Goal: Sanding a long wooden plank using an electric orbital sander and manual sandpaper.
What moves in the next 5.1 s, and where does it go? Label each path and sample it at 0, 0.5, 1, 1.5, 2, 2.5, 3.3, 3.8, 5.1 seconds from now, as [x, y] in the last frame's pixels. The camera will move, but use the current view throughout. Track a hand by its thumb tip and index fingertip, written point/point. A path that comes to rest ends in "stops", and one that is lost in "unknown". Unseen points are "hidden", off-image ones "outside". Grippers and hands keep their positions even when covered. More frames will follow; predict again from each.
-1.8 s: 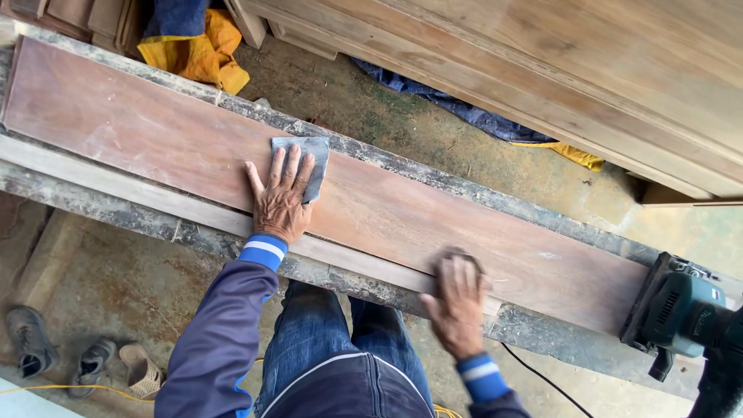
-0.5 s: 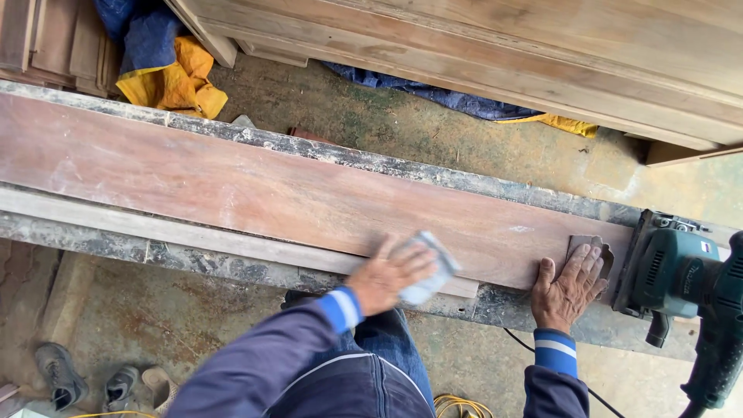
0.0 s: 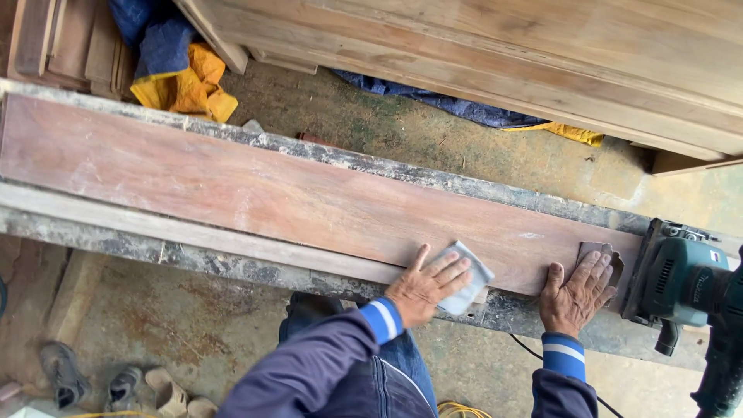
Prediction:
light blue-grey sandpaper sheet: [460, 278] [439, 278] [425, 268] [340, 182] [306, 168] [270, 165] stops
dark brown sandpaper piece: [599, 264] [563, 261] [561, 259] [556, 252] [556, 248] [467, 201] [404, 187] [396, 186] [464, 197]
left hand: [436, 296]/[470, 274] [424, 296]/[449, 274] [402, 288]/[435, 264] [361, 210]/[345, 168] [321, 194]/[315, 158] [282, 194]/[276, 153] [284, 201]/[284, 155] stops
right hand: [555, 264]/[596, 254] [520, 263]/[562, 249] [514, 263]/[554, 247] [510, 260]/[550, 243] [509, 252]/[548, 234] [430, 218]/[457, 189] [365, 190]/[400, 170] [355, 189]/[390, 169] [423, 195]/[438, 179]

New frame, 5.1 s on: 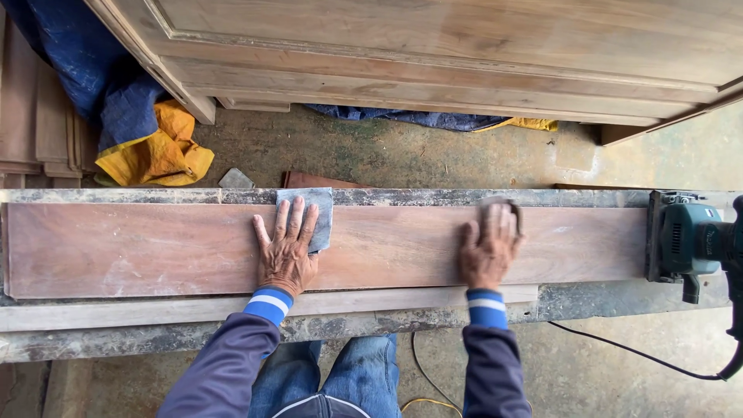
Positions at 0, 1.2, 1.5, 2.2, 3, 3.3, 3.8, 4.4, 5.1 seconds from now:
light blue-grey sandpaper sheet: [305, 218] [304, 220] [371, 234] [334, 236] [299, 229] [301, 232] [303, 227] [307, 229] [486, 278]
dark brown sandpaper piece: [499, 221] [453, 227] [543, 239] [591, 253] [468, 289] [490, 289] [488, 282] [487, 276] [569, 256]
left hand: [319, 252]/[314, 205] [318, 252]/[313, 208] [384, 265]/[382, 225] [364, 254]/[343, 222] [328, 251]/[307, 220] [320, 257]/[304, 222] [321, 254]/[306, 215] [328, 252]/[314, 215] [469, 298]/[497, 277]
right hand: [456, 224]/[469, 206] [414, 245]/[439, 216] [514, 244]/[534, 224] [558, 257]/[581, 243] [445, 319]/[456, 284] [477, 324]/[477, 291] [479, 317]/[476, 285] [457, 307]/[468, 273] [544, 267]/[561, 248]

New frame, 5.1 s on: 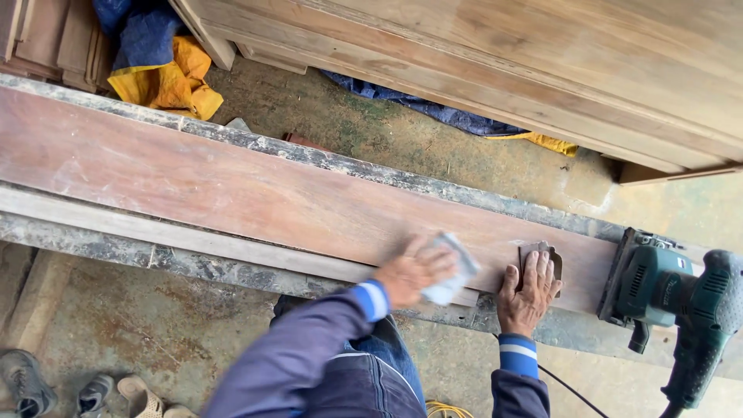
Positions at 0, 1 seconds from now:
light blue-grey sandpaper sheet: [448, 267] [449, 250]
dark brown sandpaper piece: [540, 264] [599, 278]
left hand: [427, 283]/[458, 268] [430, 272]/[459, 249]
right hand: [511, 269]/[534, 254] [576, 284]/[592, 275]

